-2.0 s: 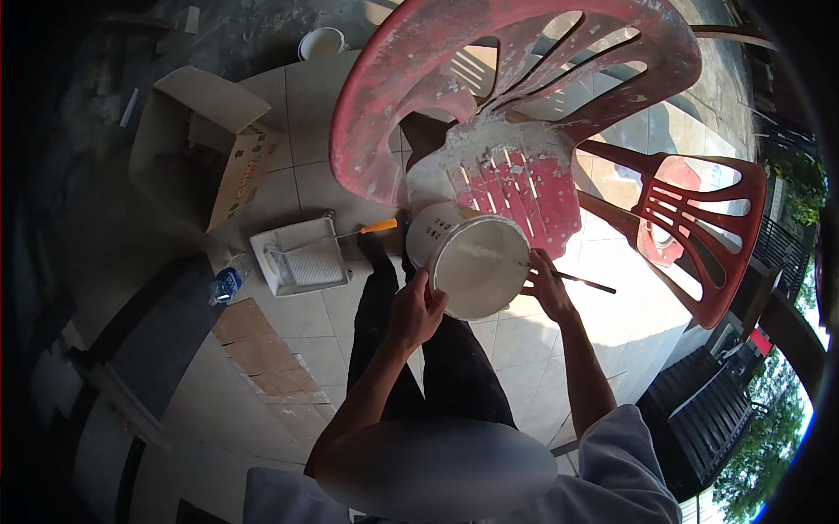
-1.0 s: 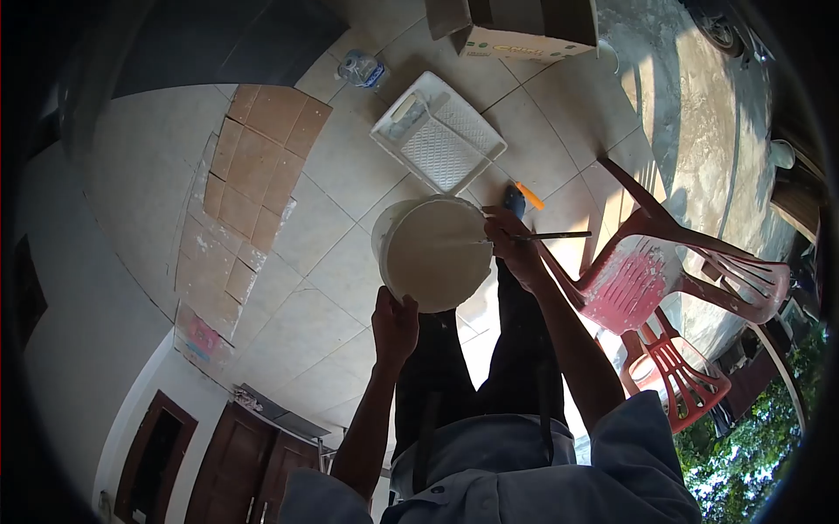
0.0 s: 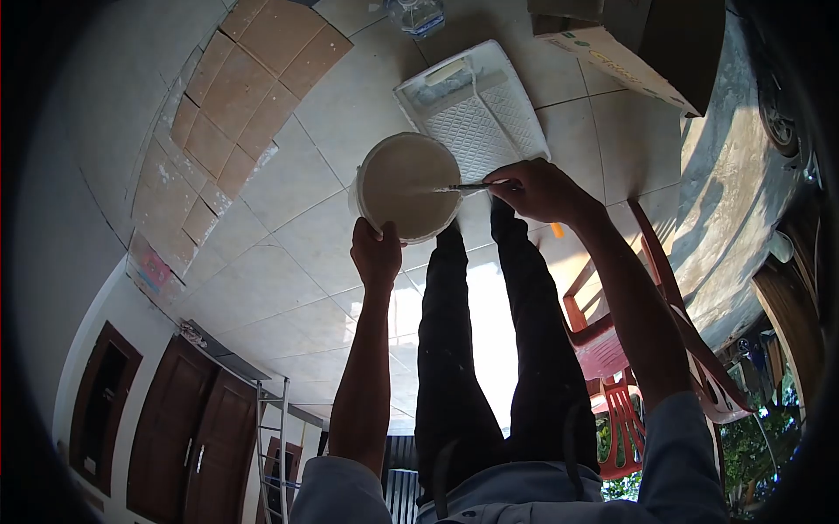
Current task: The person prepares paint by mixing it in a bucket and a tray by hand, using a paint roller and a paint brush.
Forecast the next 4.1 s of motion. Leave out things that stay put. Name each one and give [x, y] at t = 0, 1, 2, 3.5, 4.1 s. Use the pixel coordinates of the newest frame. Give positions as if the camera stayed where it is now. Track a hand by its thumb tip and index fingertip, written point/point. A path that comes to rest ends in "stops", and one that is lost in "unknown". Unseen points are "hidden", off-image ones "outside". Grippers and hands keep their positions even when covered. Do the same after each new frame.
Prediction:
white paint bucket: [406, 187] [396, 161] [405, 150] [413, 153] [425, 158]
long thin paint-coated stirring stick: [461, 189] [451, 177] [463, 167] [478, 170] [500, 200]
left hand: [387, 222]/[382, 232] [383, 192]/[376, 198] [389, 179]/[379, 185] [392, 185]/[385, 192] [400, 191]/[395, 197]
right hand: [495, 189]/[491, 182] [479, 180]/[475, 175] [492, 174]/[485, 173] [508, 177]/[503, 176] [541, 230]/[536, 217]

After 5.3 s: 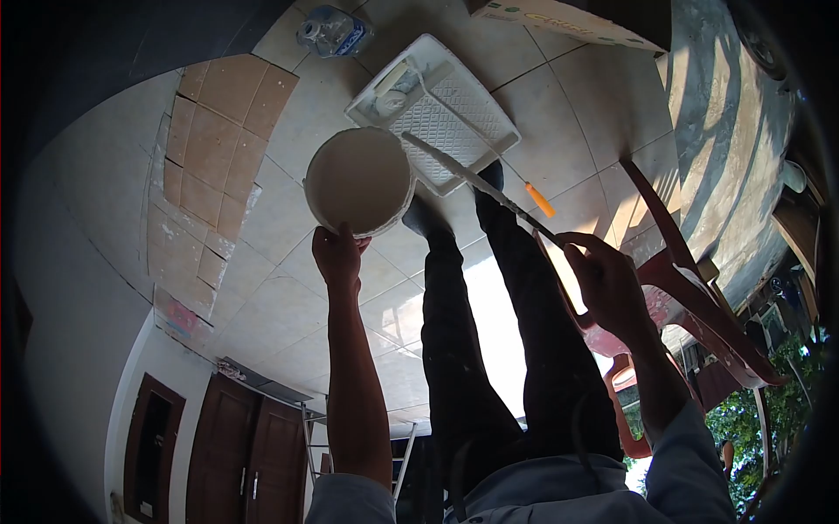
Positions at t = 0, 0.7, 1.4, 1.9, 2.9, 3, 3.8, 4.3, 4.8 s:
white paint bucket: [359, 182] [369, 184] [372, 198] [370, 208] [363, 247] [373, 263] [631, 368] [660, 339] [659, 327]
long thin paint-coated stirring stick: [485, 187] [468, 164] [443, 258] [446, 256] [420, 338] [431, 360] [618, 422] [649, 383] [645, 387]
left hand: [345, 220]/[346, 228] [352, 223]/[350, 229] [353, 242]/[352, 247] [351, 258]/[349, 251] [338, 306]/[338, 296] [347, 323]/[345, 314] [628, 401]/[629, 393] [670, 356]/[672, 345] [610, 350]/[602, 342]
right hand: [571, 252]/[567, 241] [550, 203]/[544, 202] [481, 280]/[472, 271] [413, 220]/[429, 206] [411, 298]/[416, 267] [427, 323]/[431, 292] [629, 412]/[632, 397] [647, 375]/[657, 369] [631, 381]/[620, 372]

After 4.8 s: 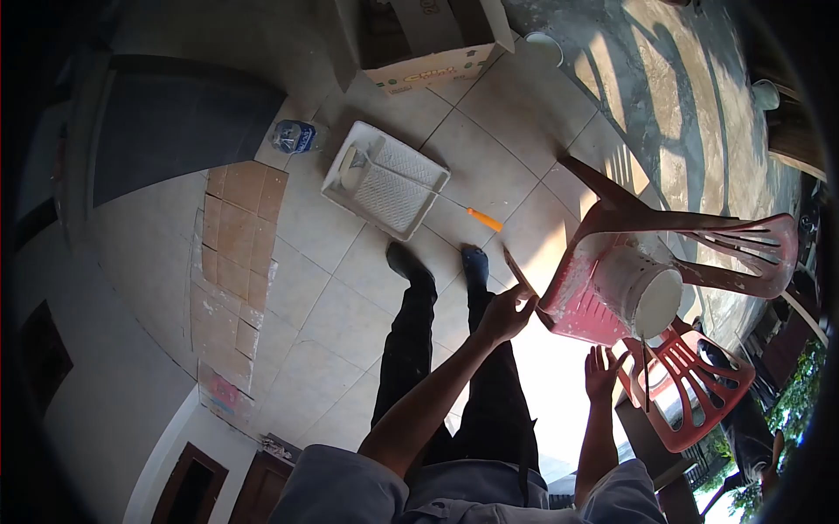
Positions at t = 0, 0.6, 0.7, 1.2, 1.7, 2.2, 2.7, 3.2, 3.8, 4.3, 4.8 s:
clear plastic water bottle with blue label: [296, 136] [296, 136] [296, 136] [283, 153] [294, 260] [335, 274] [334, 268] [333, 262] stops
left hand: [536, 300]/[530, 298] [325, 327]/[325, 328] [329, 330]/[330, 330] [338, 304]/[329, 302] [303, 261]/[259, 257] [340, 285]/[301, 274] [342, 285]/[306, 277] [342, 279]/[308, 274] stops
right hand: [623, 352]/[609, 348] [313, 188]/[317, 169] [284, 167]/[285, 142] [264, 165]/[259, 155] [253, 270]/[248, 249] [367, 270]/[376, 241] [420, 303]/[430, 286] [422, 307]/[430, 292] [423, 305]/[431, 292] [424, 301]/[432, 288] [428, 292]/[437, 280]

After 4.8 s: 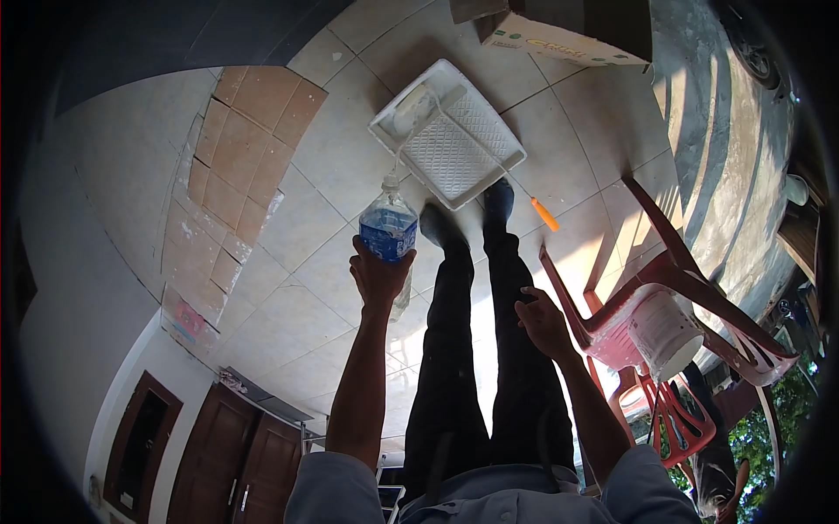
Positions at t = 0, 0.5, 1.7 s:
clear plastic water bottle with blue label: [388, 224] [366, 214] [334, 77]
left hand: [411, 255]/[361, 239] [400, 232]/[346, 219] [379, 111]/[345, 128]
right hand: [518, 307]/[525, 292] [532, 280]/[538, 269] [531, 219]/[533, 210]

